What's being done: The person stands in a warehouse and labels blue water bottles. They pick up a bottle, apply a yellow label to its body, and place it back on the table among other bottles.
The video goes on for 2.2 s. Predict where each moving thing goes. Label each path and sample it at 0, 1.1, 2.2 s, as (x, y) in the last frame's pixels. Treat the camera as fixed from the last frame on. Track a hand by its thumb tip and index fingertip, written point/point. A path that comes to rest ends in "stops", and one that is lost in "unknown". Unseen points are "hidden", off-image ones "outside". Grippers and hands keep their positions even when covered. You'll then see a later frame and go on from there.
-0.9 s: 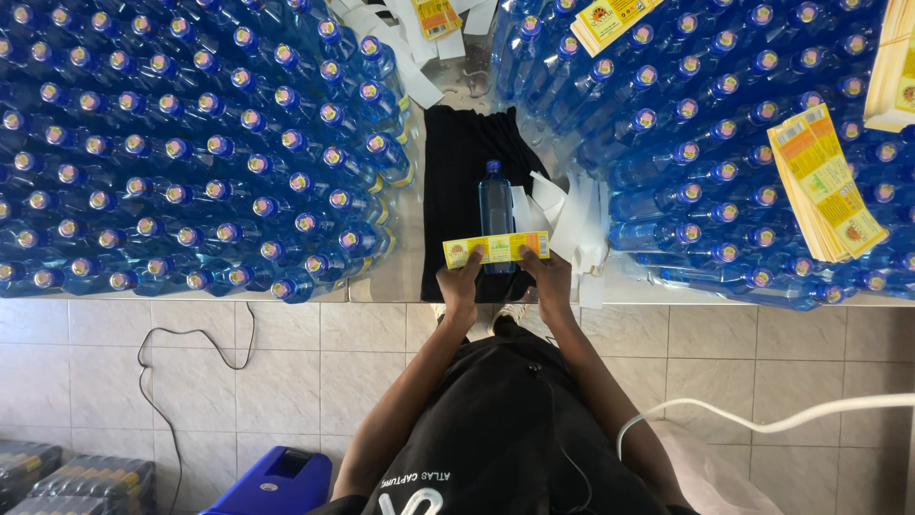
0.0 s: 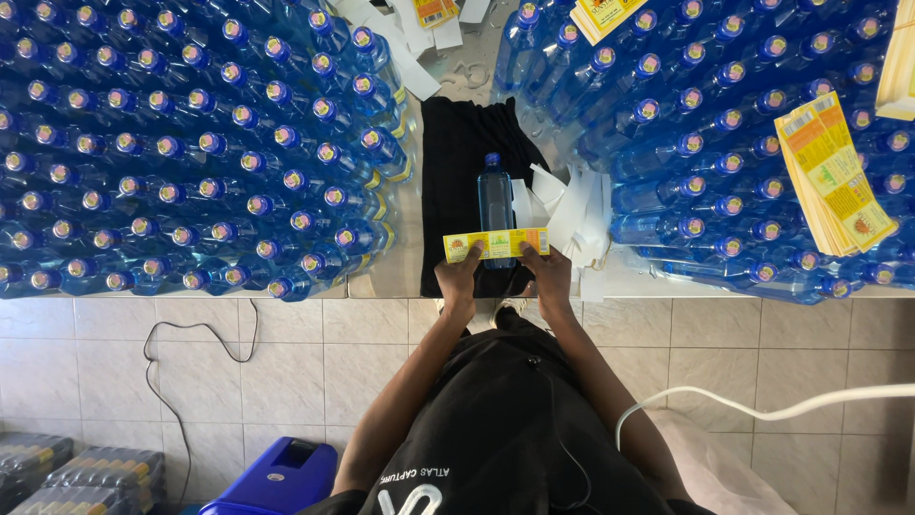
blue water bottle: (495, 209) (482, 212) (581, 236)
yellow label: (495, 245) (508, 251) (534, 274)
left hand: (487, 243)/(476, 254) (416, 267)/(441, 246) (559, 282)/(533, 223)
right hand: (520, 241)/(521, 244) (513, 273)/(535, 233) (536, 281)/(560, 230)

